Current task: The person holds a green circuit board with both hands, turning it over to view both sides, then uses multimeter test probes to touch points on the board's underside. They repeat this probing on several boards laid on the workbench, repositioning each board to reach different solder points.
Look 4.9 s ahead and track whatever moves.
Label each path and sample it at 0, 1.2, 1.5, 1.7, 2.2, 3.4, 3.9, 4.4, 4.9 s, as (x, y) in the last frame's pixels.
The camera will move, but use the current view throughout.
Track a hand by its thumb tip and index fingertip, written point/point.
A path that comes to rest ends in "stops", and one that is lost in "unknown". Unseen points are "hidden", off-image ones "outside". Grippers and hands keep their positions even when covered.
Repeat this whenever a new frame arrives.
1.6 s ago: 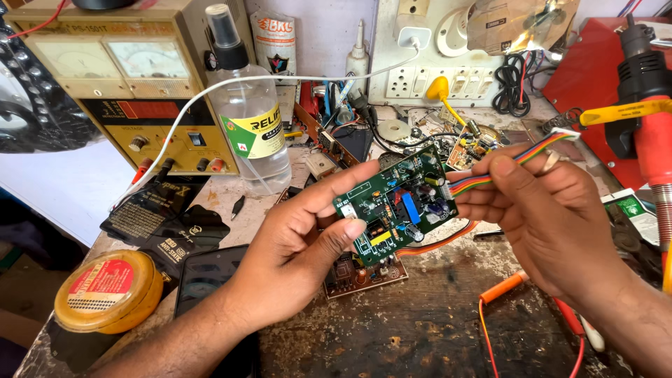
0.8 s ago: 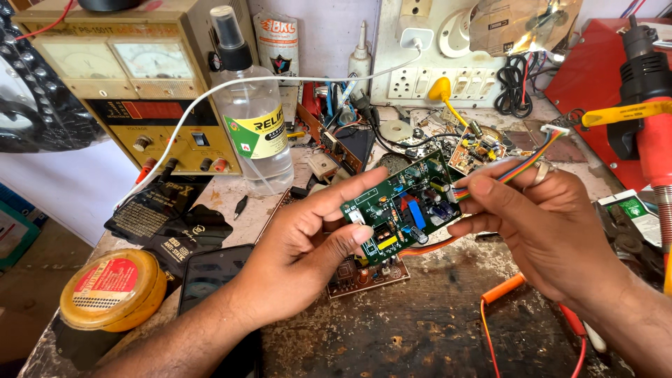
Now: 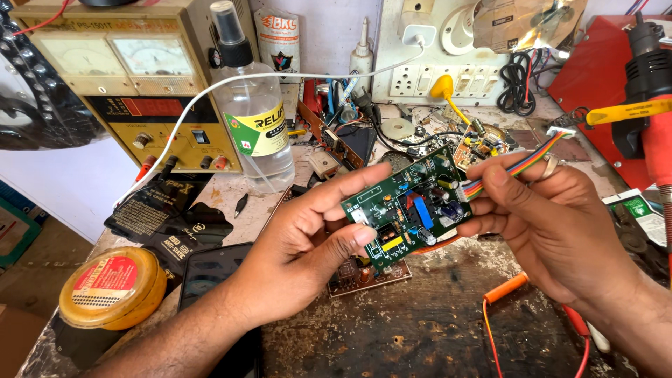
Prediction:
green circuit board with rainbow ribbon cable: (407, 208) (406, 204) (410, 200) (410, 200) (407, 193) (395, 197) (412, 205) (402, 211) (402, 210)
left hand: (368, 233)/(385, 169) (360, 228)/(373, 161) (376, 259)/(364, 148) (378, 263)/(364, 144) (368, 249)/(355, 133) (349, 236)/(360, 145) (366, 248)/(373, 161) (383, 245)/(380, 171) (383, 245)/(385, 178)
right hand: (503, 176)/(477, 177) (494, 186)/(471, 173) (493, 180)/(473, 168) (494, 182)/(475, 169) (499, 185)/(483, 171) (449, 245)/(507, 130) (436, 261)/(457, 162) (428, 278)/(454, 176) (429, 271)/(453, 172)

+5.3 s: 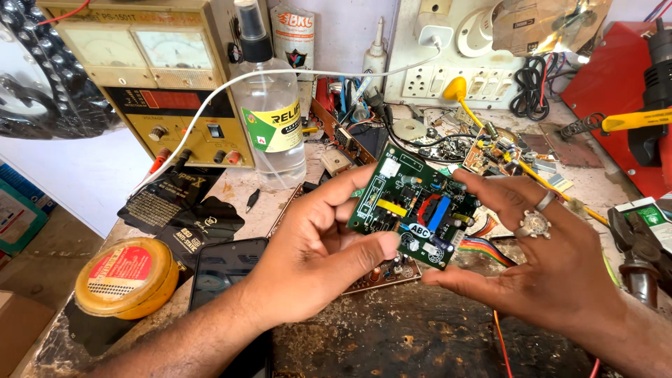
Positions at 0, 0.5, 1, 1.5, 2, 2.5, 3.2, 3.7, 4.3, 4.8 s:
green circuit board with rainbow ribbon cable: (414, 208) (416, 208) (429, 240) (430, 233) (442, 230) (441, 225) (414, 209) (419, 206) (412, 195) (412, 195)
left hand: (386, 246)/(390, 167) (395, 241)/(401, 173) (413, 287)/(419, 180) (411, 281)/(416, 173) (400, 238)/(410, 184) (388, 234)/(405, 187) (392, 249)/(358, 133) (390, 247)/(393, 149) (373, 226)/(373, 142) (374, 225)/(374, 147)
right hand: (437, 283)/(468, 170) (440, 281)/(470, 199) (437, 319)/(443, 237) (436, 315)/(450, 216) (509, 225)/(459, 221) (509, 220)/(447, 213) (434, 282)/(458, 236) (437, 283)/(456, 239) (436, 270)/(489, 193) (440, 263)/(486, 207)

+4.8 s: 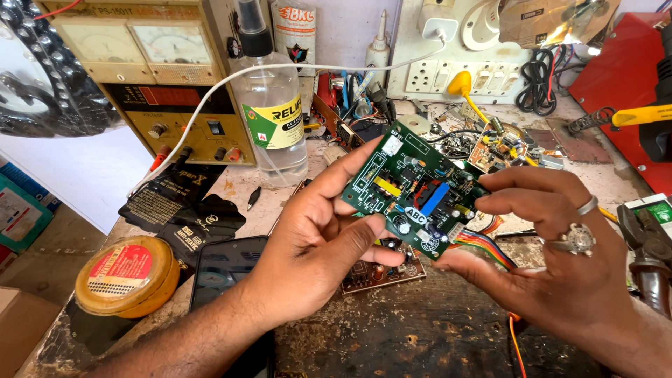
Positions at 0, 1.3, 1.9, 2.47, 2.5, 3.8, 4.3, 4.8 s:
green circuit board with rainbow ribbon cable: (416, 192) (387, 169) (404, 185) (411, 186) (411, 186) (414, 183) (410, 184) (409, 186)
left hand: (377, 223)/(377, 143) (362, 197)/(374, 154) (377, 213)/(391, 176) (390, 229)/(402, 176) (391, 231)/(403, 177) (390, 233)/(404, 188) (384, 227)/(400, 183) (383, 226)/(398, 182)
right hand: (445, 261)/(492, 205) (477, 224)/(460, 211) (479, 229)/(462, 223) (484, 214)/(468, 216) (483, 213)/(468, 217) (492, 211)/(467, 205) (490, 215)/(469, 207) (488, 217)/(467, 209)

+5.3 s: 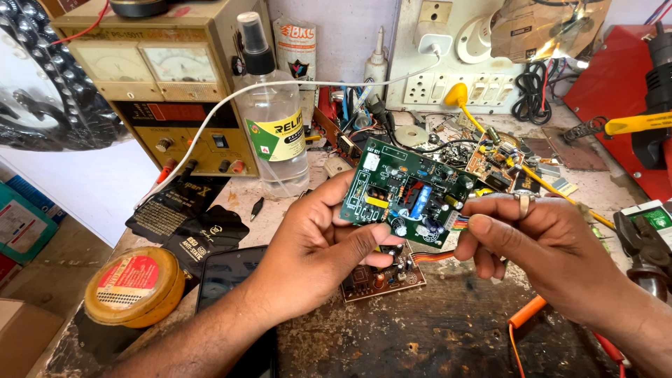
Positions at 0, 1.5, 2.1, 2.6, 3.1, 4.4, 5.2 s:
green circuit board with rainbow ribbon cable: (407, 193) (414, 197) (410, 205) (405, 202) (411, 205) (426, 222) (417, 213)
left hand: (382, 234)/(391, 179) (374, 238)/(389, 174) (385, 239)/(392, 186) (376, 233)/(385, 183) (383, 240)/(390, 187) (398, 262)/(407, 198) (390, 249)/(388, 159)
right hand: (485, 223)/(464, 219) (490, 208)/(465, 211) (483, 216)/(461, 217) (480, 217)/(457, 210) (475, 218)/(455, 215) (486, 209)/(481, 186) (443, 268)/(466, 173)

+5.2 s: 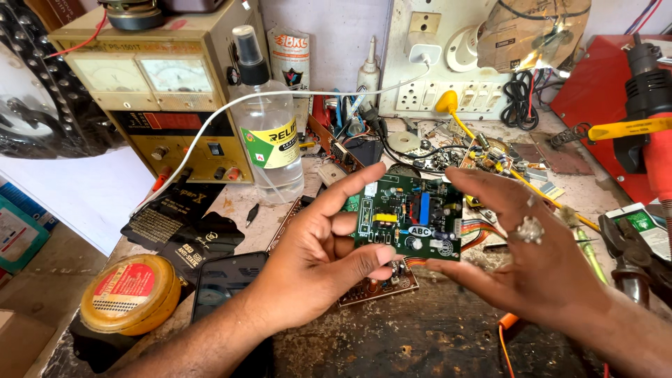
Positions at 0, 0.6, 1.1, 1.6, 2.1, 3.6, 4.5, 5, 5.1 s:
green circuit board with rainbow ribbon cable: (410, 217) (422, 214) (438, 189) (433, 186) (423, 204) (432, 212) (415, 229) (424, 330) (424, 326)
left hand: (383, 253)/(381, 165) (378, 242)/(389, 205) (385, 301)/(388, 261) (391, 252)/(368, 190) (402, 255)/(375, 143) (424, 259)/(414, 169) (385, 209)/(396, 189) (429, 306)/(447, 277) (430, 297)/(442, 275)
right hand: (435, 271)/(456, 178) (472, 223)/(456, 240) (483, 198)/(460, 199) (474, 205)/(448, 202) (459, 218)/(431, 219) (481, 222)/(455, 213) (476, 264)/(456, 281) (525, 292)/(525, 267) (542, 319)/(521, 276)

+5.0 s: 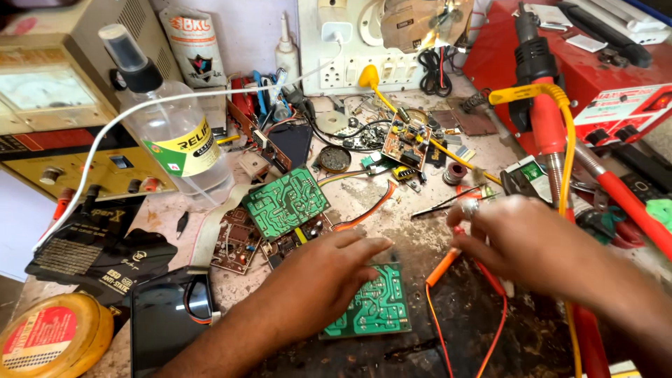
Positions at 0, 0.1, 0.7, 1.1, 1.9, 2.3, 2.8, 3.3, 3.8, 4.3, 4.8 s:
green circuit board with rainbow ribbon cable: (368, 301) (367, 298) (361, 302) (361, 302) (361, 302) (361, 302) (379, 267) (379, 260) stops
orange multimeter probe: (444, 266) (444, 266) (499, 259) (464, 230) (455, 232) (526, 180) (436, 261) (474, 267) (450, 295) stops
red multimeter probe: (489, 277) (489, 277) (463, 214) (423, 247) (399, 299) (307, 215) (322, 224) (333, 225) (326, 224) (333, 231) (332, 232)
left hand: (373, 276)/(386, 247) (373, 268)/(382, 245) (377, 242)/(382, 194) (369, 239)/(399, 192) (384, 267)/(401, 238) (338, 210)/(338, 197) (366, 247)/(371, 233) (376, 238)/(372, 231) (361, 238)/(353, 240) (366, 248)/(359, 245) (364, 251)/(362, 243)
right hand: (453, 245)/(453, 222) (468, 264)/(450, 230) (479, 262)/(478, 235) (450, 243)/(435, 232) (443, 248)/(420, 234) (514, 177)/(504, 171) (416, 300)/(419, 248) (448, 269)/(436, 239) (410, 290)/(416, 267) stops

